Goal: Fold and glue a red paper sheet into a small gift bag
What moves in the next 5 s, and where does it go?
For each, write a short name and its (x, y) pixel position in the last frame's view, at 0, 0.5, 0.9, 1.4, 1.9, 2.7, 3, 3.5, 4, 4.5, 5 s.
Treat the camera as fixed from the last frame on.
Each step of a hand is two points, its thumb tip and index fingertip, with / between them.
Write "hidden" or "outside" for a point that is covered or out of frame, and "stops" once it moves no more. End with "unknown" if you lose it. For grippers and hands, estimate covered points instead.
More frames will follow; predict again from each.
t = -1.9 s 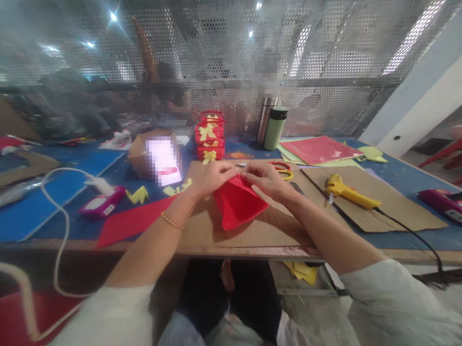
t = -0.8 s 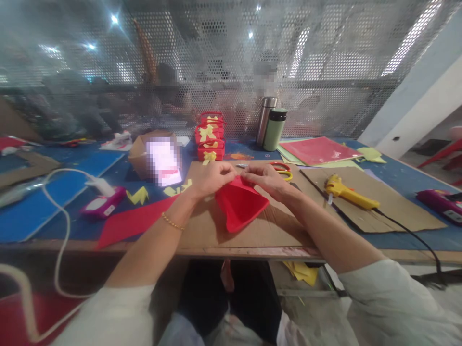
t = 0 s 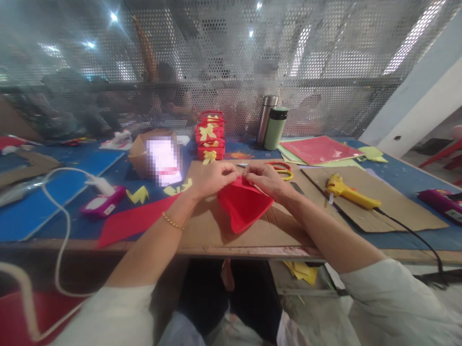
red folded paper bag: (243, 204) (240, 206) (241, 204) (243, 182) (242, 181) (238, 184) (237, 186) (240, 192) stops
left hand: (238, 175)/(236, 182) (237, 177)/(235, 185) (238, 163)/(234, 179) (231, 151)/(231, 166) (234, 167)/(228, 169) (231, 169)/(228, 172) (232, 170)/(228, 175) (236, 176)/(230, 180) (237, 178)/(236, 178) (241, 173)/(237, 176) (234, 169)/(230, 178)
right hand: (245, 177)/(246, 183) (242, 177)/(245, 184) (237, 177)/(245, 181) (252, 159)/(256, 165) (249, 163)/(253, 162) (245, 165)/(254, 171) (243, 168)/(255, 172) (241, 170)/(245, 179) (242, 170)/(248, 178) stops

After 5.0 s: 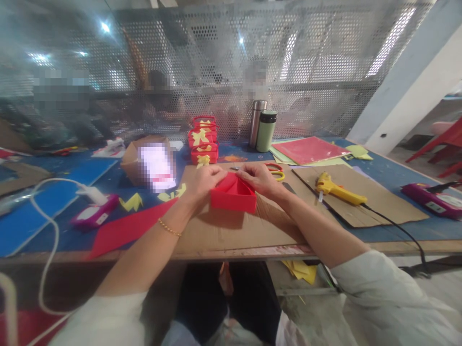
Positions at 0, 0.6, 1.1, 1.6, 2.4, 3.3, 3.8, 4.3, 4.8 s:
red folded paper bag: (233, 194) (233, 201) (230, 197) (227, 194) (228, 196) (230, 204) (232, 196) stops
left hand: (227, 173)/(223, 182) (239, 179)/(235, 183) (233, 179)/(227, 180) (230, 177)/(225, 179) (231, 180)/(227, 182) (236, 186)/(228, 184) (235, 173)/(226, 183) (229, 175)/(223, 184) (230, 174)/(226, 185)
right hand: (235, 172)/(243, 181) (231, 175)/(240, 184) (243, 162)/(238, 180) (234, 172)/(242, 183) (234, 176)/(245, 184) (232, 181)/(238, 188) (236, 174)/(244, 181) stops

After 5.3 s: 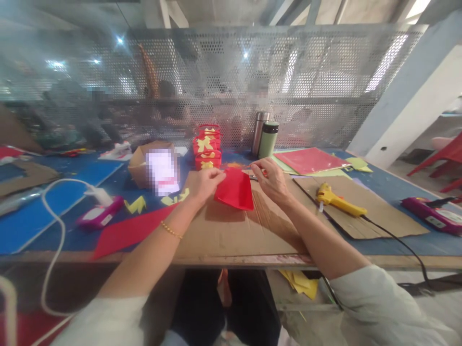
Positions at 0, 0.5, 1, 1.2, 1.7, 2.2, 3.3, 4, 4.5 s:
red folded paper bag: (235, 189) (238, 192) (244, 197) (243, 195) (242, 193) (238, 185) (236, 184) (238, 184) (241, 183)
left hand: (226, 175)/(224, 182) (234, 177)/(235, 182) (234, 181)/(240, 180) (232, 179)/(236, 182) (231, 180)/(231, 184) (240, 182)/(233, 181) (233, 180)/(230, 184) (234, 181)/(235, 186) (235, 182)/(238, 182)
right hand: (250, 165)/(250, 173) (240, 175)/(242, 178) (239, 179)/(238, 179) (241, 178)/(243, 179) (240, 182)/(239, 179) (240, 175)/(244, 177) (238, 179)/(240, 182) (242, 180)/(241, 187) (240, 184)/(242, 184)

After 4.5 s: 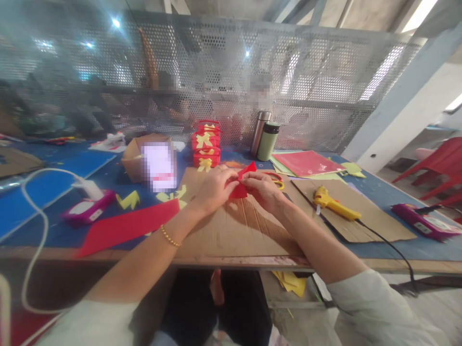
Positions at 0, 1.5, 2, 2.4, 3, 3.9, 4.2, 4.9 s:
red folded paper bag: (241, 183) (241, 186) (240, 188) (237, 185) (234, 183) (233, 184) (234, 184) (236, 193)
left hand: (235, 181)/(237, 181) (233, 179)/(235, 182) (233, 180)/(233, 184) (233, 179)/(235, 181) (231, 176)/(233, 180) (234, 177)/(238, 176) (233, 176)/(237, 177) (233, 171)/(232, 174)
right hand: (240, 183)/(242, 183) (241, 174)/(243, 179) (241, 176)/(242, 180) (241, 175)/(247, 177) (242, 176)/(241, 178) (240, 178)/(241, 180) (240, 177)/(243, 178) (255, 167)/(249, 170)

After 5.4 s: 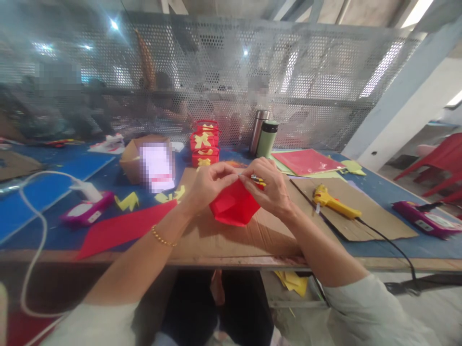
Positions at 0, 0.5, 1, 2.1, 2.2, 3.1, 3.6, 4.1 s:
red folded paper bag: (235, 202) (230, 187) (236, 192) (231, 187) stops
yellow hot glue gun: (331, 202) (331, 202) (323, 197) (286, 162) (288, 163) (274, 173) (277, 174) (271, 179)
left hand: (237, 177)/(237, 180) (231, 176)/(226, 175) (236, 175)/(231, 174) (224, 171)/(224, 169) (223, 170)/(223, 168) (227, 170)/(227, 172) stops
right hand: (242, 175)/(245, 184) (239, 172)/(239, 176) (330, 199)/(328, 203) (297, 171)/(278, 183) (297, 176)/(277, 185) (286, 185)/(276, 196) (289, 186)/(273, 193) (278, 193)/(270, 197)

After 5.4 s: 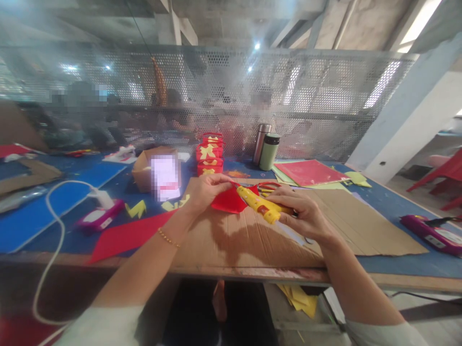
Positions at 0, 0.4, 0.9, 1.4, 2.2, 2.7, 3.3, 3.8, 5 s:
red folded paper bag: (231, 198) (231, 199) (231, 199) (232, 201) (238, 210) (241, 213) (231, 209) (230, 210) (228, 200)
yellow hot glue gun: (259, 204) (260, 204) (263, 200) (279, 190) (289, 182) (280, 187) (315, 183) (333, 200) (334, 211)
left hand: (234, 184)/(233, 184) (235, 186)/(233, 185) (234, 184)/(232, 183) (233, 184)/(231, 181) (237, 187)/(235, 183) (242, 192)/(237, 189) (235, 190)/(232, 184) (235, 189)/(235, 182) (237, 184)/(233, 186)
right hand: (274, 218)/(258, 203) (274, 217)/(259, 201) (278, 215)/(261, 197) (285, 205)/(279, 204) (268, 194)/(266, 189) (257, 198)/(261, 196) (304, 189)/(313, 191) (310, 203)/(319, 200) (245, 192)/(241, 195)

